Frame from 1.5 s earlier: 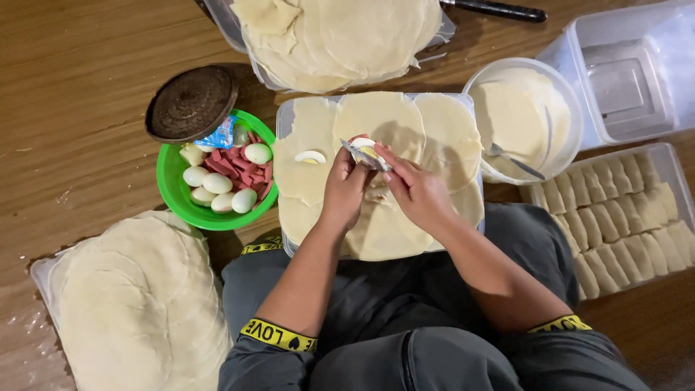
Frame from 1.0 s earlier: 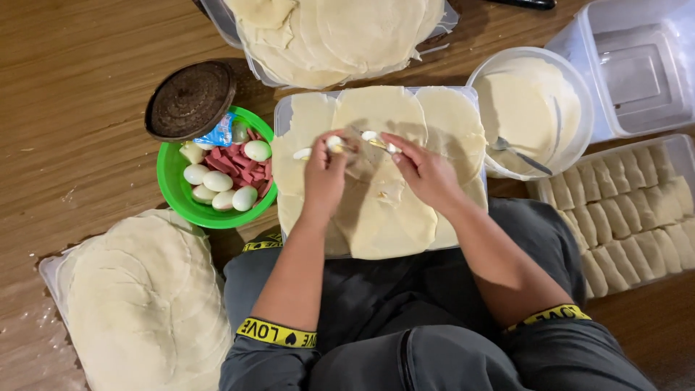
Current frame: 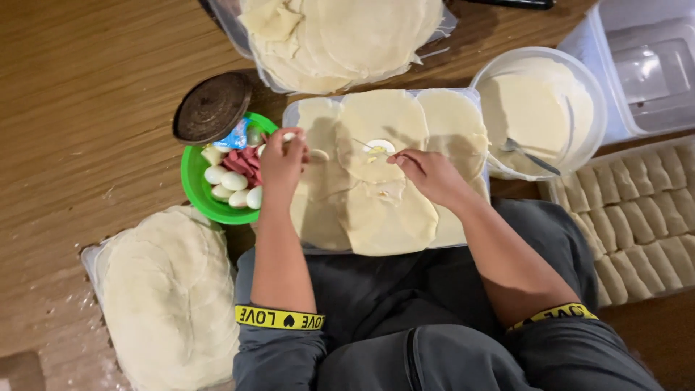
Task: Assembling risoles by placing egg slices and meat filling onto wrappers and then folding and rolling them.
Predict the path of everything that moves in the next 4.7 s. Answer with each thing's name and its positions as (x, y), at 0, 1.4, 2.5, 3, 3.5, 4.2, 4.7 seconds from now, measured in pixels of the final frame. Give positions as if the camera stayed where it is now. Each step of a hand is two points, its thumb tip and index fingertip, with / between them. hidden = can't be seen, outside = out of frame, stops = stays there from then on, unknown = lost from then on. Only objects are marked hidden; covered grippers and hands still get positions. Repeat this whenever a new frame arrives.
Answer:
small knife with pink handle: (382, 153) (442, 190) (474, 185) (444, 200) (456, 211) (413, 217) (380, 223)
boiled egg slice: hidden (414, 175) (445, 160) (435, 146) stops
boiled egg slice: hidden hidden hidden hidden (451, 200) (439, 203) (430, 205)
left hand: (301, 139)/(300, 133) (427, 190)/(425, 165) (456, 164)/(438, 153) (438, 194)/(438, 167) (410, 194)/(420, 201) (402, 205)/(401, 179) (374, 216)/(374, 189)
right hand: (400, 162)/(394, 163) (453, 200)/(443, 177) (488, 193)/(481, 180) (463, 220)/(455, 188) (473, 227)/(467, 200) (453, 220)/(441, 199) (398, 239)/(385, 218)

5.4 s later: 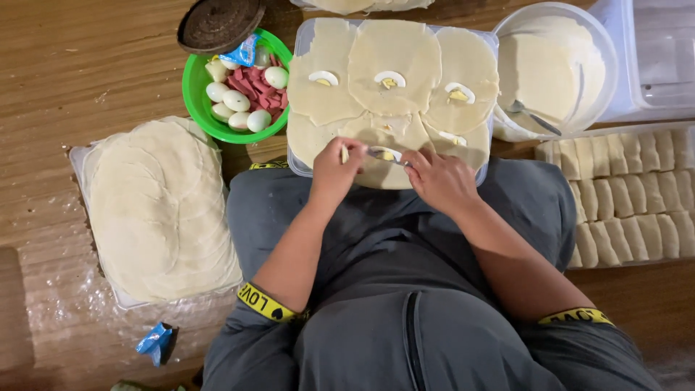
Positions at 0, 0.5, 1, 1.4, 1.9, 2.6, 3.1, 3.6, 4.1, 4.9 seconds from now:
small knife with pink handle: (393, 159) (400, 169) (502, 130) (446, 136) (477, 139) (227, 22) (225, 61) (255, 86) stops
boiled egg slice: (386, 154) (388, 156) (390, 138) stops
boiled egg slice: (344, 154) (336, 152) (327, 150) (320, 148) (327, 130) stops
left hand: (363, 149)/(361, 147) (383, 162)/(377, 156) (330, 140)/(327, 136) (329, 154)/(335, 128) (295, 110)/(296, 97) (169, 61)/(160, 59) (130, 68)/(123, 67) (116, 69)/(116, 65) (112, 70)/(113, 68) (259, 37)/(252, 28)
right hand: (410, 169)/(408, 155) (411, 180)/(408, 165) (491, 134)/(496, 123) (463, 149)/(459, 140) (476, 146)/(466, 131) (253, 34)/(230, 12) (240, 67)/(246, 71) (245, 78)/(244, 72) (254, 76)/(247, 68) (326, 35)/(323, 14)

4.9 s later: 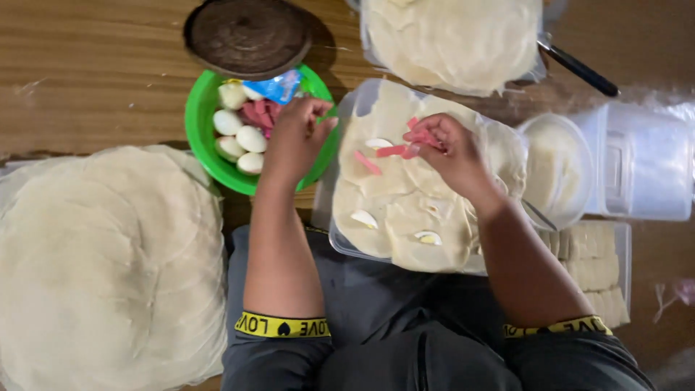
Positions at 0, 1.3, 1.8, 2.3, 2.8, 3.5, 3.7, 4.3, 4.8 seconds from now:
metal spoon: (539, 214) (539, 214) (539, 214) (539, 214) (519, 209) (498, 203) (510, 203) stops
pink sausage strip: (367, 162) (367, 162) (368, 152) (370, 160) (369, 155) (368, 145) stops
pink sausage strip: (392, 151) (425, 167) (425, 167) (420, 174) (416, 170) (423, 171) (414, 159) stops
pink sausage strip: hidden (507, 192) (507, 192) (507, 192) (494, 190) (481, 192) stops
pink sausage strip: hidden (513, 238) (491, 242) stops
pink sausage strip: hidden (391, 230) (366, 220) stops
left hand: (336, 124)/(328, 110) (371, 230)/(358, 214) (387, 174)/(396, 148) (381, 167)/(390, 162) (424, 175)/(427, 161) (446, 174)/(437, 167) (395, 167)/(394, 155) (312, 149)/(306, 134) (295, 142)/(284, 130)
right hand: (410, 148)/(413, 127) (499, 252)/(500, 244) (439, 251)/(439, 247) (453, 187)/(456, 182) (507, 197)/(509, 188) (503, 210)/(514, 214) (535, 214)/(534, 217) (537, 223)/(529, 220) (525, 228)/(523, 222)

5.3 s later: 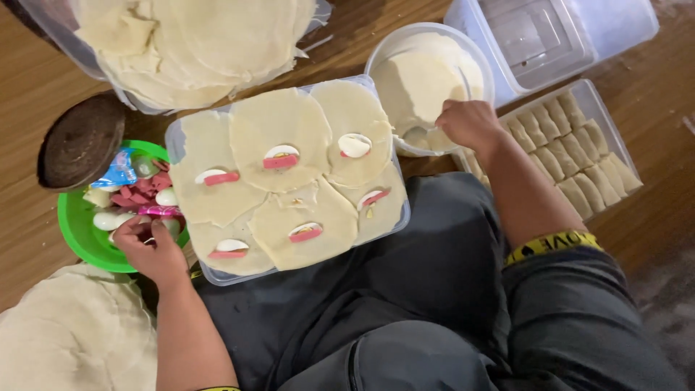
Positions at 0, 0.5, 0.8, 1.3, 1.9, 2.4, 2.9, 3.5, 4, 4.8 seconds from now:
metal spoon: (426, 130) (434, 146) (394, 207) (438, 137) (418, 151) (374, 90) (441, 142) (307, 231) (442, 122) (374, 152)
left hand: (156, 225)/(139, 219) (160, 226)/(144, 219) (159, 233)/(144, 226) (155, 227)/(137, 220) (157, 223)/(138, 219) (149, 230)/(129, 227) (153, 229)/(138, 223) (131, 234)/(113, 228) (151, 233)/(137, 225) (141, 234)/(118, 230)
right hand: (449, 122)/(441, 127) (458, 154)/(457, 148) (428, 211)/(421, 206) (461, 128)/(461, 137) (442, 159)/(442, 153) (417, 110)/(412, 108) (463, 134)/(466, 142) (353, 231)/(348, 226) (466, 120)/(466, 118) (407, 159)/(404, 153)

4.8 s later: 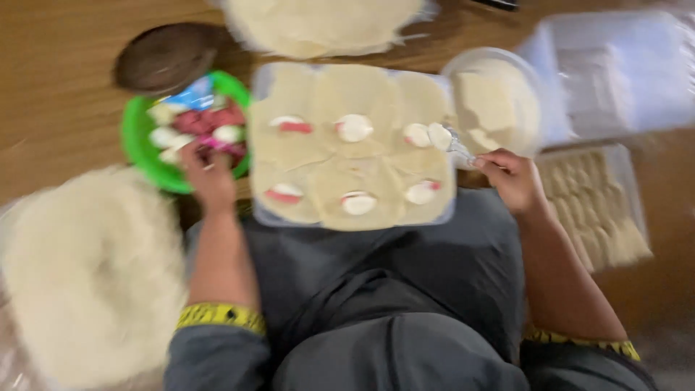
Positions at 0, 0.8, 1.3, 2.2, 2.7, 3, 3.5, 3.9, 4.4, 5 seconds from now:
metal spoon: (457, 148) (514, 128) (510, 162) (356, 138) (494, 170) (499, 156) (476, 128) (289, 127) (469, 90) (495, 165)
left hand: (217, 152)/(202, 140) (233, 153)/(222, 140) (234, 157)/(223, 148) (205, 154)/(193, 148) (232, 151)/(219, 140) (230, 150)/(216, 142) (217, 139)/(200, 133) (178, 101)/(148, 95) (248, 113)/(236, 104) (266, 116)/(259, 108)
right hand: (480, 165)/(479, 159) (531, 132)/(545, 133) (533, 168)/(527, 165) (407, 163)/(395, 160) (524, 169)/(521, 175) (525, 172)/(525, 165) (496, 153)/(494, 147) (338, 147)/(327, 139) (494, 111)/(502, 114) (524, 181)/(519, 184)

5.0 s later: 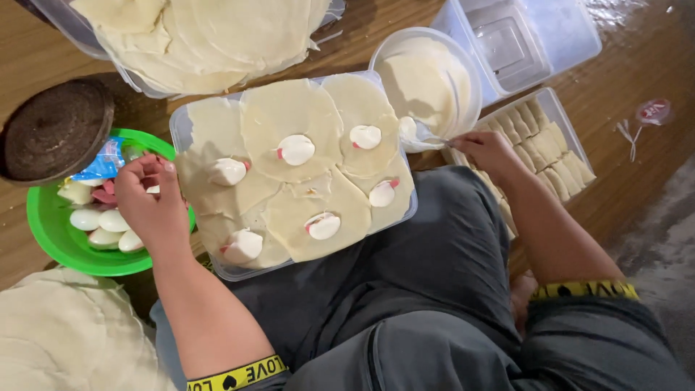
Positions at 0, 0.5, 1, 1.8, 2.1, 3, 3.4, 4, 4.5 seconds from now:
metal spoon: (426, 139) (411, 183) (350, 144) (427, 89) (416, 123) (403, 132) stops
thin round risole wrapper: (290, 129) (290, 129) (290, 129) (290, 129) (266, 128) (265, 123) (264, 123) (259, 117) (279, 119)
left hand: (168, 168)/(155, 161) (189, 170)/(173, 162) (231, 190)/(219, 180) (258, 195)/(251, 186) (248, 189)/(241, 189) (251, 161)/(243, 162) (225, 138)/(227, 147) (208, 166)/(213, 168) (246, 160)/(249, 160)
right hand: (457, 145)/(453, 148) (442, 194)/(438, 193) (383, 159)/(377, 158) (452, 109)/(452, 112) (438, 120)/(444, 122) (292, 164)/(291, 157) (258, 166)/(252, 158) (248, 160)/(234, 151) (316, 140)/(315, 136)

